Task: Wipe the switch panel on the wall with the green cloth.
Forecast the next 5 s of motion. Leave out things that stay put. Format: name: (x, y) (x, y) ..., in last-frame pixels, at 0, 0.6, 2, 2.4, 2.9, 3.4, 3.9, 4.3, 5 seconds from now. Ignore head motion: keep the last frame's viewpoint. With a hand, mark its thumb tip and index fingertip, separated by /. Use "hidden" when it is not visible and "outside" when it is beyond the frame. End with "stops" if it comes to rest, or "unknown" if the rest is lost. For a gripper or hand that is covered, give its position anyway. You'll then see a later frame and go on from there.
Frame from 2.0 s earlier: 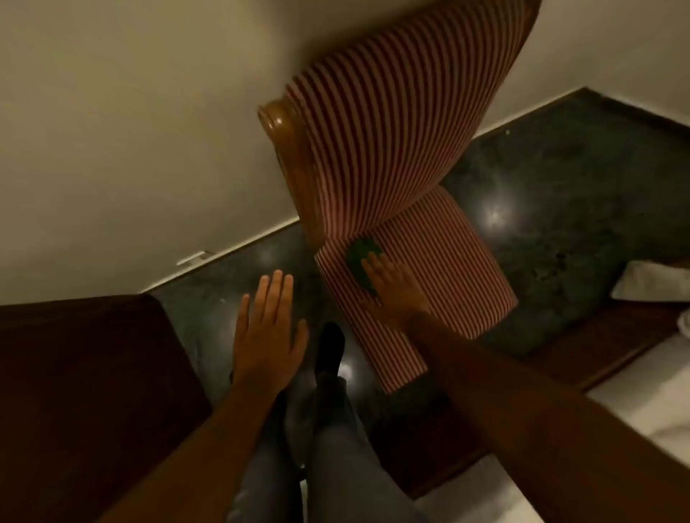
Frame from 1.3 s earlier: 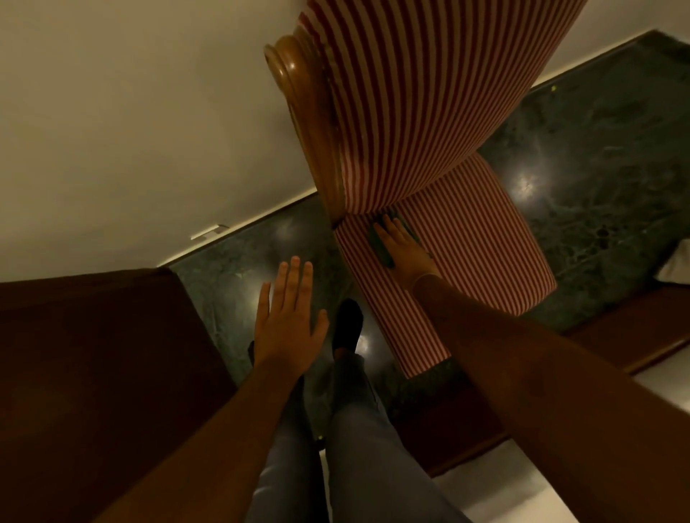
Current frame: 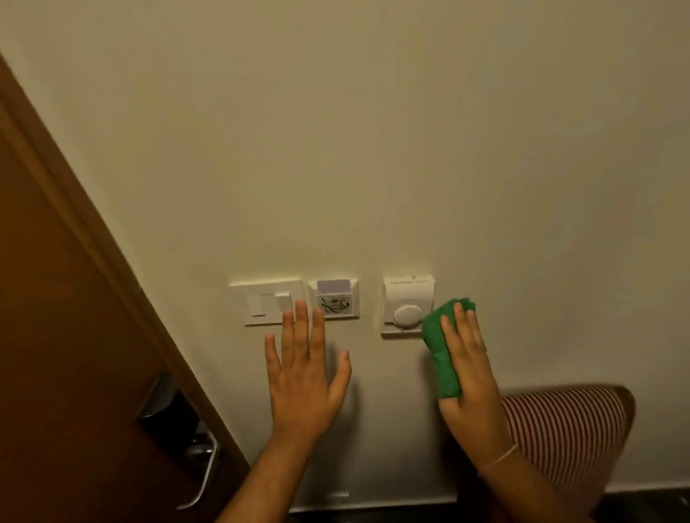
green cloth: (446, 343) (360, 308) (358, 321) (358, 326) (349, 332) (338, 330) (343, 328) (355, 325) (338, 322)
left hand: (338, 351)/(304, 305) (297, 265)/(266, 221) (293, 262)/(267, 223) stops
right hand: (440, 365)/(445, 312) (353, 334)/(346, 281) (354, 340)/(356, 299) (352, 347)/(355, 304) (340, 354)/(344, 309) (328, 355)/(332, 305) (333, 351)/(338, 305) (348, 346)/(353, 302) (329, 343)/(336, 298)

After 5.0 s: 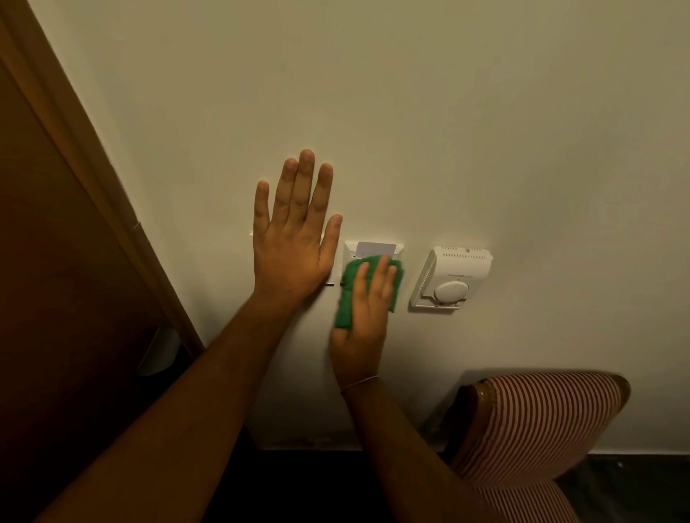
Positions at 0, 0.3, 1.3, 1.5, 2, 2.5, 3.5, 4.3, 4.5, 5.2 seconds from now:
green cloth: (369, 290) (381, 290) (366, 289) (388, 291) (392, 285) (377, 304) (388, 291) (387, 291) (384, 305) (355, 311)
right hand: (354, 311)/(373, 263) (370, 307)/(388, 265) (356, 313)/(373, 262) (379, 311)/(399, 267) (380, 310)/(401, 262) (365, 333)/(385, 279) (381, 315)/(399, 266) (376, 315)/(399, 264) (371, 326)/(392, 278) (341, 336)/(353, 280)

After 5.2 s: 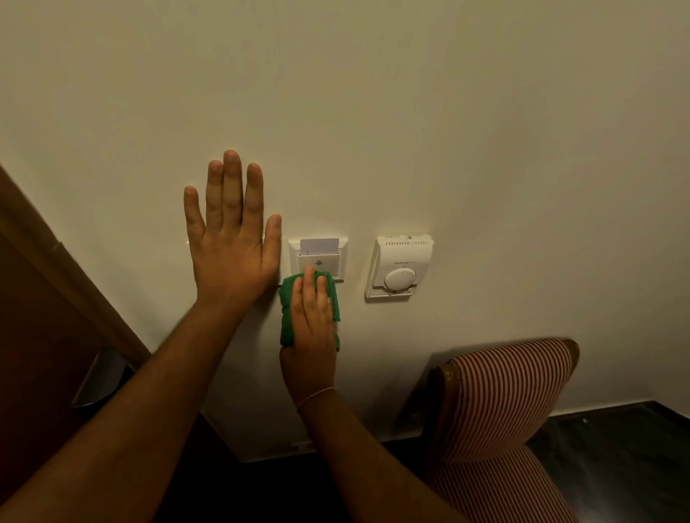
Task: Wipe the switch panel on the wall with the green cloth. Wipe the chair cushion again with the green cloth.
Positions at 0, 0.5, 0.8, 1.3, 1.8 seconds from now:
green cloth: (309, 308) (337, 329) (379, 367) (470, 469) (472, 491)
left hand: (269, 213)/(237, 162) (269, 231)/(231, 176) (305, 358)/(277, 317) (398, 469)/(382, 430) (397, 512)/(387, 479)
right hand: (299, 334)/(304, 278) (330, 363)/(331, 299) (374, 391)/(369, 340) (463, 495)/(460, 451) (472, 511)/(458, 471)

